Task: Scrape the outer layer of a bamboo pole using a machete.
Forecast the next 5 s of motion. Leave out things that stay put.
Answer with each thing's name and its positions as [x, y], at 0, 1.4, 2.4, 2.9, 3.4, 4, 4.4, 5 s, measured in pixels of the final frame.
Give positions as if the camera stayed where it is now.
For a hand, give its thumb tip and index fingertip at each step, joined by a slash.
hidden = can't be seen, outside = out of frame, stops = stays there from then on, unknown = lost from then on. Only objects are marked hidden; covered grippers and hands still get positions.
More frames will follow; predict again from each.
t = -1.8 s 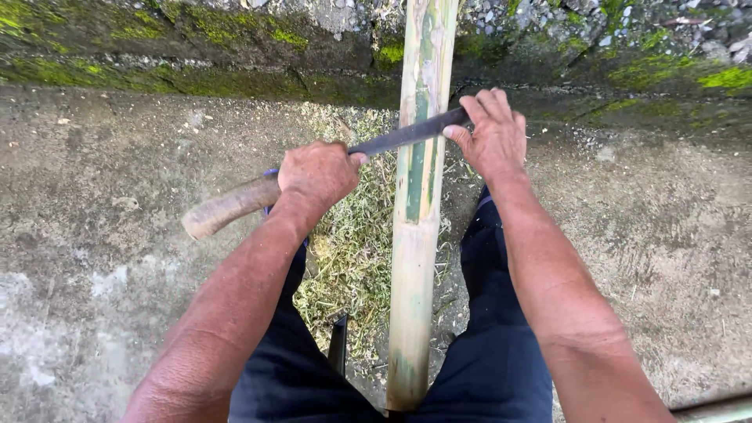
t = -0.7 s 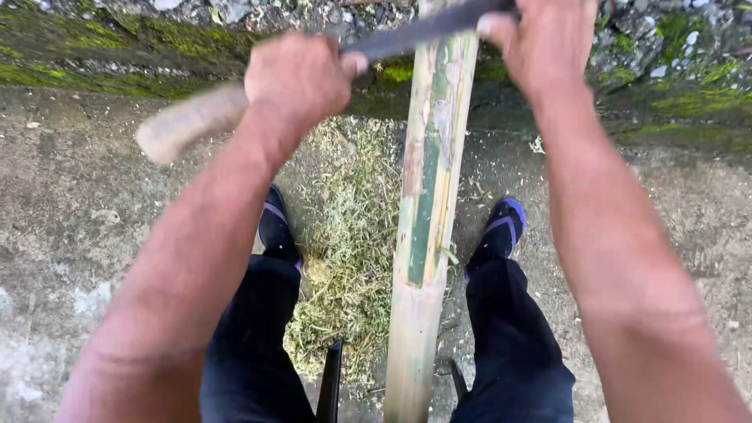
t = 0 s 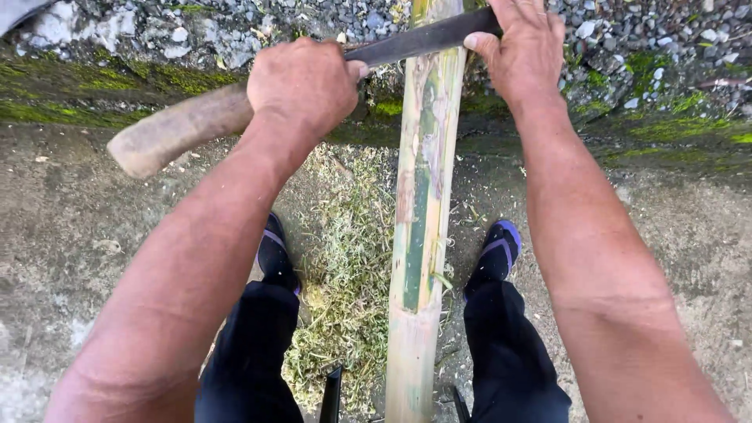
machete with wooden handle: [336, 62] [329, 122] [338, 116] [338, 128] [331, 267] [334, 175] [342, 226] [335, 277]
left hand: [361, 71]/[324, 86] [348, 129]/[317, 142] [354, 128]/[326, 131] [355, 122]/[326, 132] [344, 255]/[317, 264] [352, 174]/[321, 183] [360, 240]/[332, 248] [364, 273]/[332, 279]
right hand: [465, 49]/[482, 2] [453, 96]/[470, 54] [475, 86]/[487, 50] [473, 90]/[478, 48] [456, 234]/[467, 198] [458, 149]/[470, 111] [457, 197]/[470, 162] [458, 237]/[472, 211]

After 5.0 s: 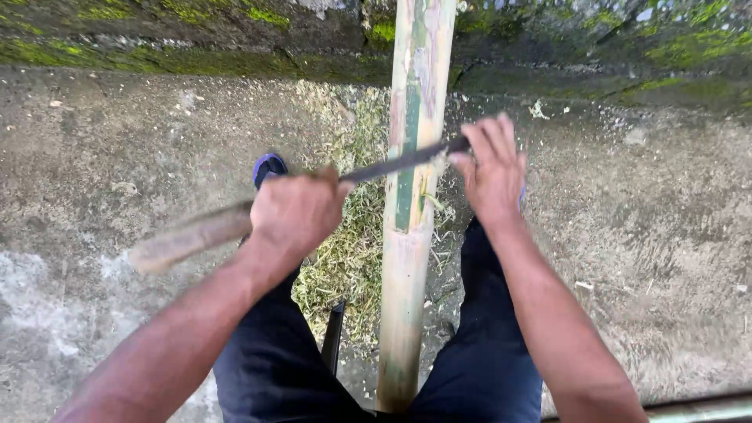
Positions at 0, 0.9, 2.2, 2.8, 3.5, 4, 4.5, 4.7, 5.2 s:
machete with wooden handle: [324, 186] [331, 209] [331, 238] [327, 184] [334, 215] [334, 232] [332, 236] [331, 200] [340, 242]
left hand: [350, 174]/[320, 184] [343, 202]/[318, 206] [340, 230]/[317, 233] [345, 199]/[322, 203] [349, 227]/[326, 231] [350, 232]/[326, 233] [352, 233]/[326, 233] [347, 217]/[324, 219] [351, 248]/[331, 245]
right hand: [448, 154]/[462, 126] [447, 182]/[462, 156] [448, 196]/[450, 174] [446, 167]/[456, 143] [449, 191]/[457, 172] [450, 203]/[457, 184] [452, 203]/[465, 183] [450, 198]/[463, 176] [459, 220]/[466, 194]

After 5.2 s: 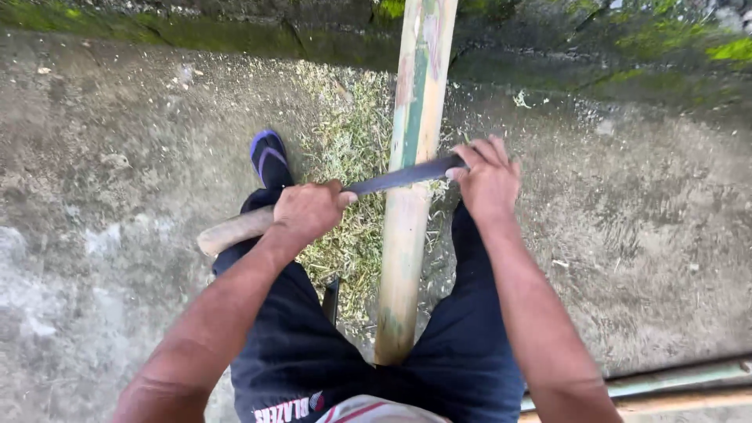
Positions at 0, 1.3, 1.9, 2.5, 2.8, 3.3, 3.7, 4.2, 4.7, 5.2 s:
machete with wooden handle: [343, 193] [356, 192] [366, 216] [246, 236] [246, 220] [254, 212] [268, 152] [300, 122] [341, 86] [332, 83]
bamboo pole: [421, 80] [421, 80] [421, 80] [421, 80] [420, 45] [408, 49] [420, 39] [421, 44] [422, 45] [417, 72]
left hand: [354, 195]/[334, 196] [369, 186]/[343, 190] [373, 215]/[359, 220] [266, 222]/[265, 227] [254, 207]/[254, 217] [261, 197]/[261, 207] [284, 143]/[284, 145] [315, 123]/[315, 134] [358, 115]/[350, 127] [350, 106]/[344, 117]
right hand: [453, 174]/[459, 147] [543, 264]/[584, 243] [530, 256]/[572, 238] [471, 250]/[482, 234] [389, 263]/[416, 237] [382, 266]/[412, 235] [407, 226]/[426, 200] [396, 130]/[426, 112] [389, 128]/[405, 103] [396, 149]/[409, 116]

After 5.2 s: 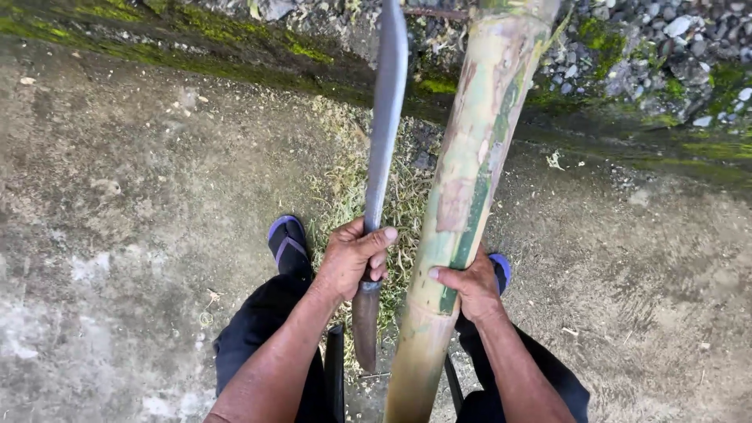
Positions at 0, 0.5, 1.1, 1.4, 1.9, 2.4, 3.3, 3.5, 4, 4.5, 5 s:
machete with wooden handle: [375, 202] [363, 208] [320, 276] [307, 282] [304, 294] [314, 315] [327, 356] [351, 318] [422, 166] [453, 13] [459, 16]
bamboo pole: [464, 197] [460, 189] [469, 180] stops
left hand: [392, 232]/[383, 239] [381, 243]/[374, 250] [339, 280]/[334, 285] [330, 278]/[325, 280] [320, 282]/[318, 287] [321, 301]/[323, 307] [323, 334]/[333, 353] [346, 325]/[359, 344] [445, 168]/[406, 178] [487, 16]/[446, 20] [495, 22]/[453, 21]
right hand: [432, 272]/[447, 232] [426, 266]/[444, 234] [502, 377]/[499, 324] outside/[554, 388] outside/[547, 409] outside/[536, 383] outside/[544, 404] [554, 397]/[536, 371] [546, 156]/[575, 99] [589, 37]/[619, 3] [582, 36]/outside

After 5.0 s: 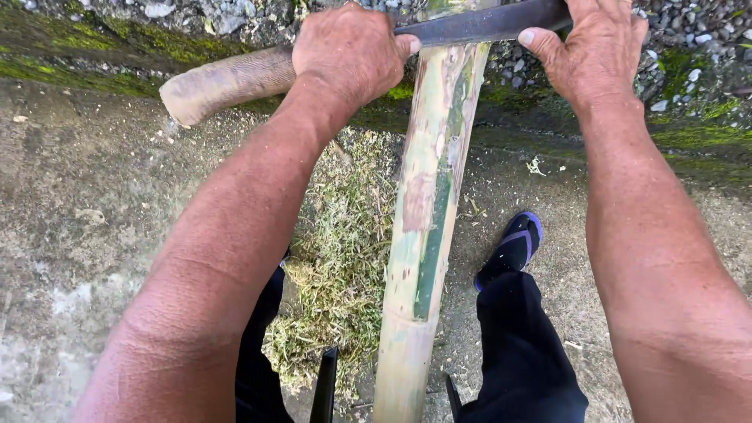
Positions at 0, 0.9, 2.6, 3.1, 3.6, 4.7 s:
machete with wooden handle: [383, 39] [352, 306] [368, 51] [368, 44] [361, 98] [335, 306]
left hand: [415, 44]/[376, 44] [371, 329]/[344, 325] [395, 48]/[372, 51] [398, 48]/[369, 38] [387, 90]/[353, 94] [344, 331]/[324, 318]
right hand: [519, 45]/outside [463, 299]/[492, 261] unknown

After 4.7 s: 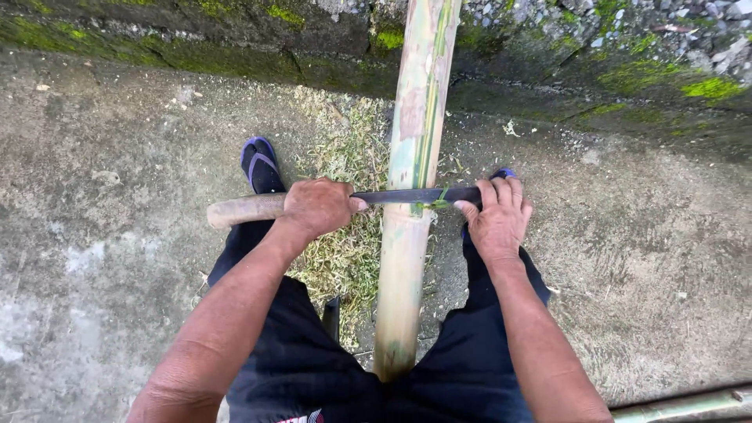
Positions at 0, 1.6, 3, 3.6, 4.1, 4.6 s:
machete with wooden handle: [355, 197] outside [372, 47] [362, 155] [362, 112] [366, 124]
left hand: [366, 205]/[347, 203] outside [374, 44]/[344, 64] [366, 150]/[336, 165] [374, 108]/[339, 125] [371, 123]/[344, 137]
right hand: [457, 205]/[482, 181] outside [473, 37]/[490, 3] [457, 146]/[478, 121] [461, 106]/[483, 77] [460, 113]/[484, 92]

